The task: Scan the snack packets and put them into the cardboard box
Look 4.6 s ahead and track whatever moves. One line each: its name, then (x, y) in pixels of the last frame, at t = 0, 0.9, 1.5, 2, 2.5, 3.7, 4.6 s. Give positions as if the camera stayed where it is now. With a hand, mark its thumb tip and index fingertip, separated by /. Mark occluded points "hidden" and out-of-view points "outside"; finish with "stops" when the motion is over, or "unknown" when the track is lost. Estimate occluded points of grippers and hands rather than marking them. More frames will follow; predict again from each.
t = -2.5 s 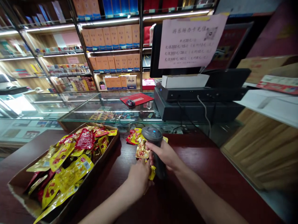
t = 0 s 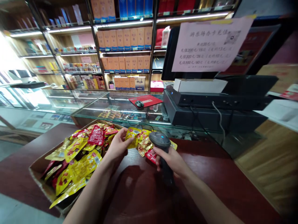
black handheld barcode scanner: (162, 151) (160, 153) (168, 146) (168, 145) (163, 150) (160, 152) (157, 156)
gold foil snack packet: (145, 146) (145, 146) (151, 141) (147, 136) (145, 134) (144, 134) (84, 141)
left hand: (135, 137)/(131, 133) (129, 141)/(127, 136) (151, 147)/(149, 140) (147, 136)/(148, 134) (146, 134)/(145, 131) (145, 133)/(144, 130) (86, 146)/(88, 136)
right hand: (152, 147)/(154, 153) (150, 149)/(152, 155) (159, 141)/(160, 148) (159, 142)/(160, 148) (154, 148)/(156, 153) (151, 150)/(153, 154) (146, 155)/(150, 161)

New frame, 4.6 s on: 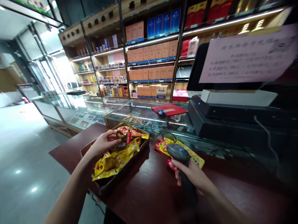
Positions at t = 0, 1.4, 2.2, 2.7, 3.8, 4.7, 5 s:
black handheld barcode scanner: (182, 164) (208, 153) (202, 154) (194, 157) (195, 157) (179, 168) (179, 168)
gold foil snack packet: (122, 138) (112, 162) stops
gold foil snack packet: hidden (187, 164) (172, 145) (174, 148) (175, 149) (117, 139) (119, 144)
left hand: (123, 141)/(122, 134) (192, 168)/(190, 154) (174, 143)/(174, 142) (178, 145)/(174, 143) (179, 146)/(174, 143) (116, 142)/(115, 140) (119, 140)/(118, 136)
right hand: (171, 160)/(173, 167) (198, 146)/(198, 153) (193, 150)/(192, 157) (185, 152)/(188, 160) (186, 152)/(186, 159) (169, 164)/(172, 173) (169, 162)/(172, 171)

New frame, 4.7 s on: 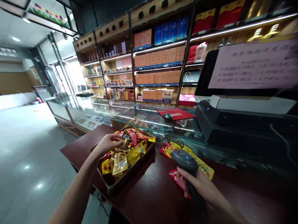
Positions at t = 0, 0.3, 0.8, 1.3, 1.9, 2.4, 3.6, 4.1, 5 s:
black handheld barcode scanner: (188, 174) (188, 173) (214, 163) (213, 161) (193, 168) (191, 169) (188, 172) (176, 172) (226, 162)
gold foil snack packet: (125, 141) (128, 148) stops
red snack packet: (180, 182) (180, 182) (180, 182) (178, 178) (174, 144) (175, 145) (148, 132) (124, 129) (123, 134)
left hand: (125, 143)/(123, 141) (128, 141)/(127, 138) (186, 183)/(189, 171) (184, 181)/(182, 174) (179, 142)/(176, 140) (180, 143)/(176, 142) (152, 130)/(149, 128) (128, 125)/(125, 124) (190, 155)/(189, 151)
right hand: (177, 168)/(181, 178) (177, 167)/(180, 176) (201, 157)/(201, 165) (202, 156)/(202, 164) (183, 162)/(186, 170) (181, 164)/(182, 169) (178, 166)/(181, 175) (166, 166)/(171, 174) (212, 154)/(213, 161)

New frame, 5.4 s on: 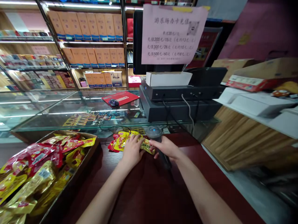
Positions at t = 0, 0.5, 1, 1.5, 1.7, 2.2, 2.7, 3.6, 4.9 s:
black handheld barcode scanner: (157, 141) (154, 143) (140, 157) (134, 162) (134, 162) (134, 162) (135, 164) (151, 149) (144, 151)
long pale gold snack packet: (148, 147) (140, 150) (120, 138) (120, 138) (120, 138) (121, 138) (100, 130) (43, 172) (43, 172)
yellow snack packet: hidden hidden hidden hidden hidden hidden (114, 147) (123, 145) (122, 142)
left hand: (144, 150)/(145, 139) (136, 154)/(139, 152) (121, 138)/(120, 134) (120, 141)/(121, 134) (120, 141)/(120, 135) (120, 141)/(121, 134) (96, 141)/(94, 135) (121, 148)/(119, 141) (123, 143)/(121, 140)
right hand: (148, 141)/(149, 142) (145, 143)/(146, 143) (130, 159)/(135, 161) (126, 166)/(131, 168) (126, 166)/(131, 169) (126, 166)/(131, 168) (122, 167)/(130, 168) (139, 149)/(143, 154) (135, 152)/(138, 153)

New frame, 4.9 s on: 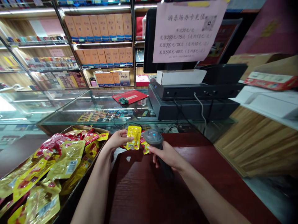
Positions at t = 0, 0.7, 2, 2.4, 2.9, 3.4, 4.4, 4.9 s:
black handheld barcode scanner: (156, 147) (145, 160) (142, 167) (148, 161) (168, 140) (162, 143) (148, 156) (148, 156)
yellow snack packet: (134, 138) (133, 133) hidden hidden (55, 154) stops
yellow snack packet: (146, 147) (146, 147) (146, 147) (146, 147) (146, 147) (147, 145) (136, 134) (137, 134)
right hand: (147, 147)/(149, 149) (136, 161)/(140, 164) (130, 168)/(136, 170) (137, 161)/(141, 165) (158, 139)/(159, 143) (152, 143)/(154, 147) (140, 156)/(144, 162) (139, 156)/(144, 162)

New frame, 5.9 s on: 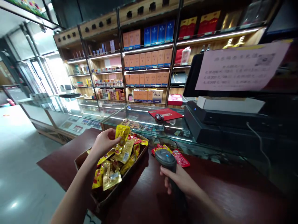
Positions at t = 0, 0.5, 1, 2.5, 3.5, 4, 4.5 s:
black handheld barcode scanner: (169, 169) (165, 166) (205, 163) (203, 164) (181, 177) (182, 177) (184, 175)
yellow snack packet: (122, 135) (126, 152) stops
red snack packet: (181, 159) (181, 159) (181, 159) (182, 174) (171, 149) (171, 149) (164, 145)
left hand: (123, 139)/(119, 138) (129, 137)/(127, 132) (179, 157)/(177, 153) (185, 172)/(177, 159) (173, 145)/(170, 147) (174, 146)/(171, 148) (166, 141)/(163, 141)
right hand: (160, 167)/(163, 173) (156, 164)/(159, 170) (194, 158)/(195, 165) (194, 160)/(195, 167) (172, 173)/(174, 179) (172, 172)/(175, 178) (174, 170)/(176, 177)

